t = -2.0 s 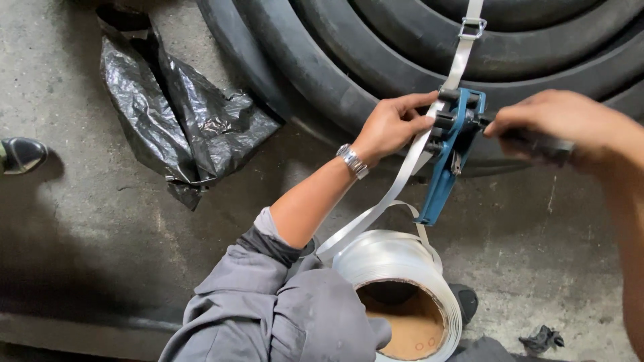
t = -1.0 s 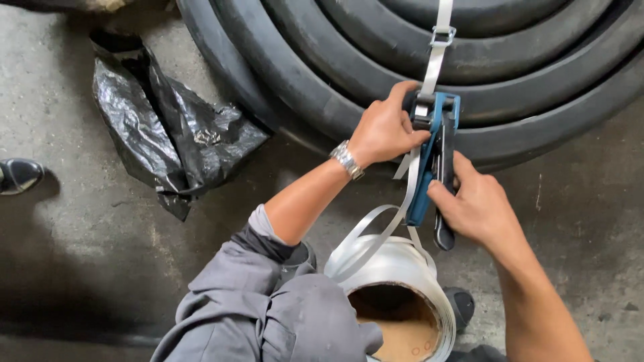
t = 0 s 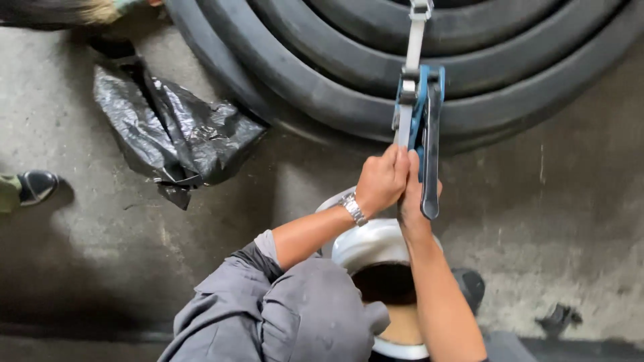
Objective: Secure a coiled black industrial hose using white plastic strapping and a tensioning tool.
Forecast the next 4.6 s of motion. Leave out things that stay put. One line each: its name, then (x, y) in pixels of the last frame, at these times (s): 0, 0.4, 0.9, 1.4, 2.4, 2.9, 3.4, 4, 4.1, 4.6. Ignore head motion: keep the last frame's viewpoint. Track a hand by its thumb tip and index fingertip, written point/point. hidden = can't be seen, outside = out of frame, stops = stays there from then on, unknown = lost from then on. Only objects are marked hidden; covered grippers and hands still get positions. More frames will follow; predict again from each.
blue strap tensioning tool: (424, 126) (413, 143) (407, 158) (397, 153) (400, 148) (396, 152) (396, 157) (397, 166) (394, 164) (393, 162)
white plastic strap with buckle: (404, 126) (396, 148) (396, 162) (388, 160) (393, 154) (391, 159) stops
left hand: (406, 151)/(403, 158) (394, 185)/(395, 201) (398, 196)/(399, 205) (407, 213)/(404, 219) (414, 208)/(406, 214) (413, 213)/(403, 225) (409, 216)/(401, 227) (402, 223)/(398, 225) (401, 224)/(398, 226) (403, 221)/(400, 221)
right hand: (414, 156)/(406, 157) (405, 189)/(417, 182) (418, 176)/(422, 183) (421, 101)/(428, 112) (411, 188)/(414, 183) (414, 127)/(416, 131) (422, 118)/(431, 130) (421, 151)/(418, 163) (424, 141)/(423, 152) (420, 156)/(421, 168)

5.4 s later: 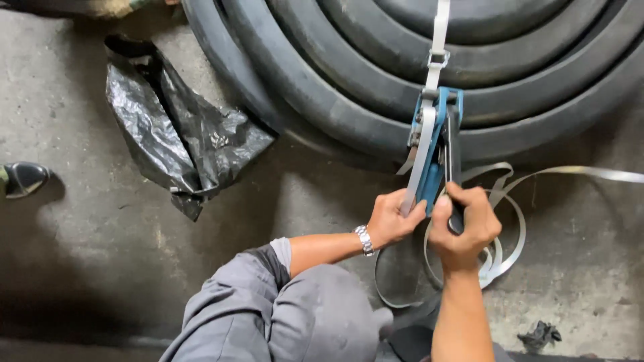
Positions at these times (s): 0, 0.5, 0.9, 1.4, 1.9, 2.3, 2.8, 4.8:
blue strap tensioning tool: (435, 146) (433, 142) (435, 139) (440, 142) (438, 139) (439, 151) (437, 152) outside
left hand: (425, 202)/(417, 207) (422, 198)/(411, 202) (425, 196)/(415, 200) (427, 198)/(423, 198) (425, 197)/(419, 197) (378, 152)/(385, 150) (458, 40)/(456, 37) outside
right hand: (450, 190)/(453, 184) (484, 143)/(481, 151) (491, 145)/(487, 146) (462, 188)/(463, 187) (430, 215)/(446, 192) (432, 190)/(422, 183) (420, 189)/(419, 187) outside

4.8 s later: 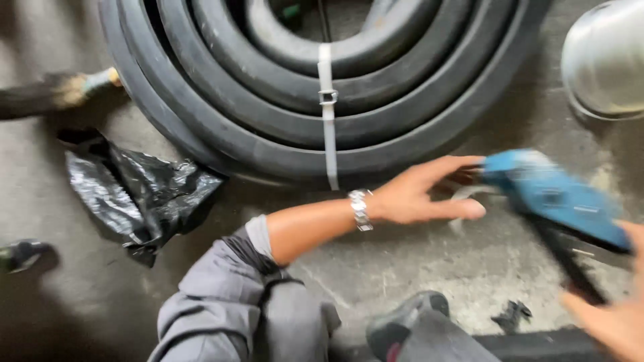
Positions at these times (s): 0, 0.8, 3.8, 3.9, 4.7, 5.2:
blue strap tensioning tool: (553, 201) hidden hidden (602, 204) outside (633, 150)
long white plastic strap: hidden (444, 86) hidden hidden (411, 85) (411, 85)
left hand: (475, 215)/(488, 177) (526, 121)/(543, 155) unknown

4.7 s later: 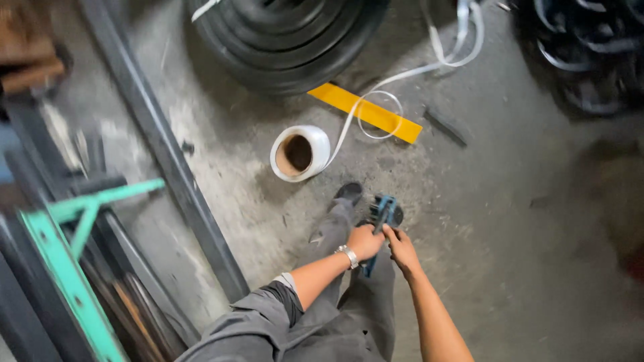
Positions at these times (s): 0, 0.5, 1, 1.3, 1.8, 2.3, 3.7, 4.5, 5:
blue strap tensioning tool: (379, 226) (342, 216) (390, 187) (391, 171) (315, 154) (216, 100) (206, 120) (198, 108) (174, 91)
left hand: (384, 232)/(372, 237) (347, 239)/(337, 236) (371, 288)/(372, 287) (340, 230)/(335, 228) (321, 155)/(330, 158) (211, 96)/(219, 100) (207, 112)/(210, 126) (198, 101)/(200, 116) (179, 84)/(173, 96)
right hand: (385, 228)/(386, 232) (345, 220)/(348, 227) (385, 187)/(392, 190) (386, 174)/(395, 171) (323, 166)/(323, 140) (244, 9)/(254, 13) outside (234, 14)/(233, 12) outside

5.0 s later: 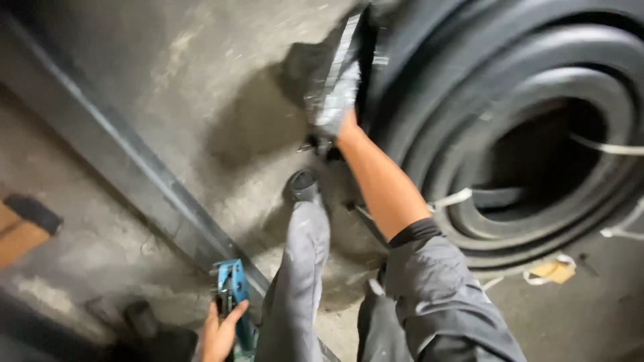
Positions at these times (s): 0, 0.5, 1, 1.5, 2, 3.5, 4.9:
blue strap tensioning tool: (231, 300) (260, 253) (390, 211) (444, 209) (379, 159) (319, 76) outside
black plastic bag: (340, 85) (405, 50) stops
small metal strap buckle: hidden hidden outside outside (474, 173) hidden hidden
left hand: (244, 300)/(224, 294) (276, 262)/(244, 242) (409, 235)/(387, 202) (435, 229)/(419, 209) (382, 171)/(366, 160) (329, 88)/(311, 85) outside
right hand: (314, 116)/(317, 111) (431, 239)/(432, 251) outside outside (479, 163)/(472, 164) (434, 130)/(435, 142) (412, 113)/(405, 120)

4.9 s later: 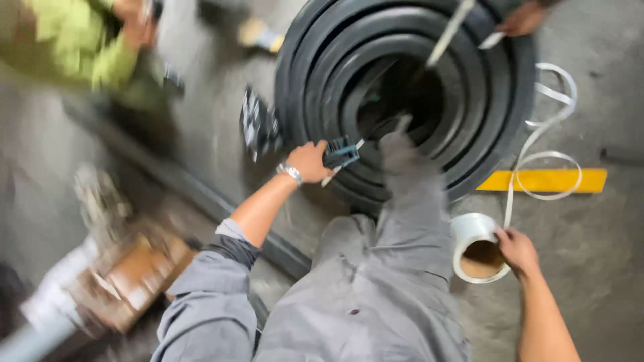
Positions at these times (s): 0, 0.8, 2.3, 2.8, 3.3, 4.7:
blue strap tensioning tool: (337, 155) (557, 158) hidden hidden hidden (471, 116)
long white plastic strap: (450, 32) (492, 41) (448, 2) (408, 24) (421, 5) (426, 7)
small metal strap buckle: hidden hidden (540, 42) (523, 44) (525, 32) (502, 57)
left hand: (331, 173)/(322, 144) (481, 69)/(487, 57) (455, 47)/(471, 30) (344, 80)/(358, 86) (454, 64)/(450, 55) (513, 35)/(512, 30)
right hand: (494, 227)/(497, 234) (514, 170)/(515, 191) (537, 27)/(540, 24) (520, 30)/(521, 31) (518, 21)/(520, 20) (496, 42)/(503, 48)

